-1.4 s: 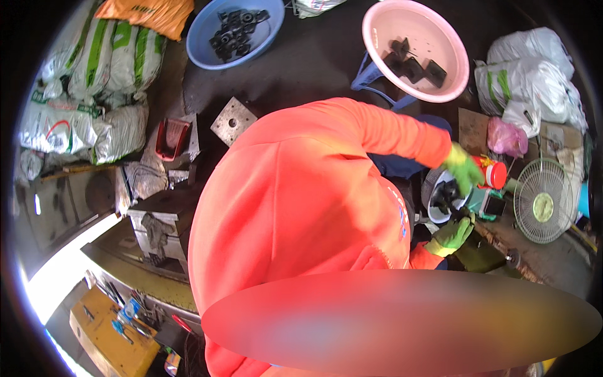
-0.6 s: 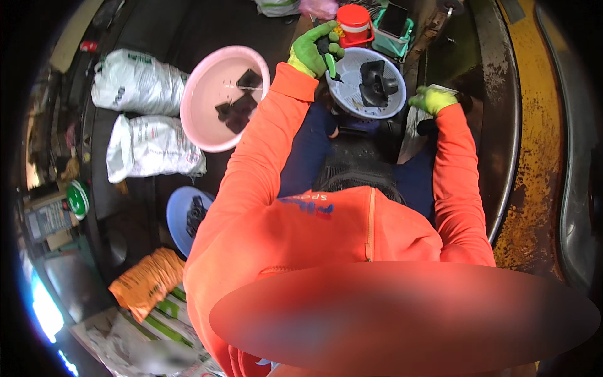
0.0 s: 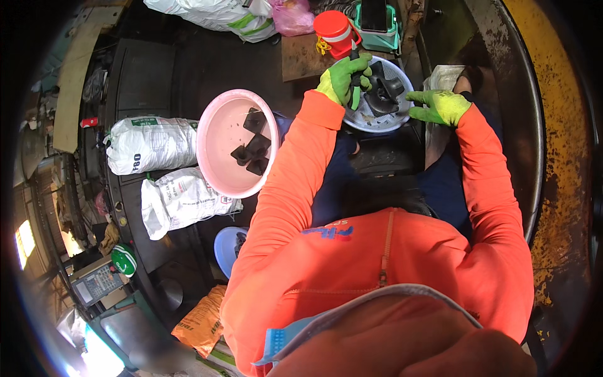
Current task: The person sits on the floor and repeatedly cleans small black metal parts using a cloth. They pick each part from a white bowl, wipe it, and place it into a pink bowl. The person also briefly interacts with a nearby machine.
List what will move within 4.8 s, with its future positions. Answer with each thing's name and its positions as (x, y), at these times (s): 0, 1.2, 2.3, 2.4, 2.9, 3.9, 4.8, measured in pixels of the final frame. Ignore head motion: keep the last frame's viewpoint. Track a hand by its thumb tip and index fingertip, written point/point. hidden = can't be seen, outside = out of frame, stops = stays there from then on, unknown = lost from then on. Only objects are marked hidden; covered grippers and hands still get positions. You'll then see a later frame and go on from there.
green-handled trimming knife: (355, 79) (357, 88) (357, 86) (357, 84) (359, 90) (401, 86) (428, 71)
black plastic horn with square flange: (380, 92) (380, 92) (380, 92) (380, 92) (380, 92) (380, 92) (381, 80)
left hand: (363, 60)/(369, 57) (367, 63)/(372, 59) (369, 63)/(372, 64) (369, 61)/(371, 62) (368, 57)/(372, 73) (380, 77)/(374, 59) (397, 87)/(386, 72)
right hand: (413, 112)/(410, 97) (408, 117)/(409, 96) (408, 122)/(408, 102) (408, 120)/(407, 108) (405, 84)/(405, 86) (410, 61)/(407, 58) (427, 51)/(423, 47)

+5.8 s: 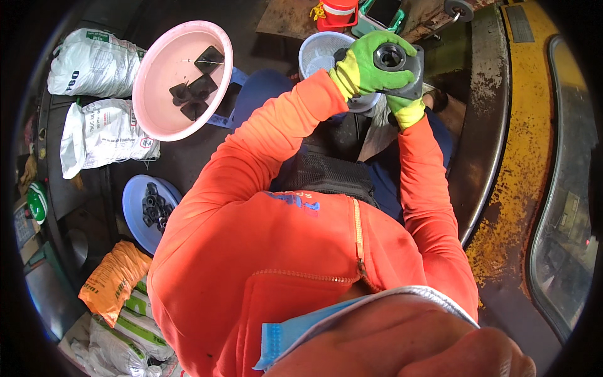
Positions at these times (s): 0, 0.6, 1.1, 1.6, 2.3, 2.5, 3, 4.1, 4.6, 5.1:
black plastic horn with square flange: (396, 66) (390, 89) (407, 74) (397, 84) (404, 71) (402, 76) (393, 95) (406, 84) (392, 100) (398, 104)
left hand: (408, 80)/(409, 54) (388, 102)/(414, 83) (417, 91)/(418, 59) (403, 106)/(419, 80) (413, 86)/(414, 59) (409, 93)/(415, 71) (395, 117)/(415, 98) (415, 100)/(414, 70) (398, 123)/(412, 102) (385, 128)/(418, 107)
right hand: (373, 73)/(383, 52) (382, 95)/(381, 71) (386, 76)/(393, 60) (384, 94)/(384, 72) (382, 76)/(388, 60) (380, 85)/(386, 68) (385, 109)/(386, 83) (387, 87)/(393, 72) (374, 114)/(379, 88) (372, 101)/(379, 80)

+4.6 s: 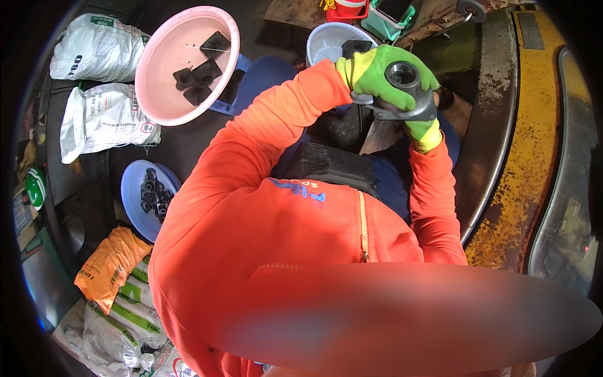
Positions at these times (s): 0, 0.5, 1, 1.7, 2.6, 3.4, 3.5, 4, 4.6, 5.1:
black plastic horn with square flange: (403, 86) (410, 91) (415, 84) (361, 15) (352, 37) (303, 56) (301, 60) (335, 74) (472, 138) (352, 60)
left hand: (409, 108)/(424, 89) (397, 112)/(430, 93) (421, 103)/(432, 78) (362, 6)/(381, 2) (358, 30)/(368, 25) (306, 36)/(316, 39) (305, 39)/(316, 42) (342, 49)/(345, 57) (491, 138)/(501, 130) (368, 51)/(369, 26)
right hand: (384, 100)/(390, 75) (383, 85)/(391, 64) (393, 88)/(401, 68) (439, 96)/(427, 84) (504, 355)/(502, 357) (571, 246)/(567, 251) (570, 247)/(565, 255) (577, 258)/(572, 262) unknown

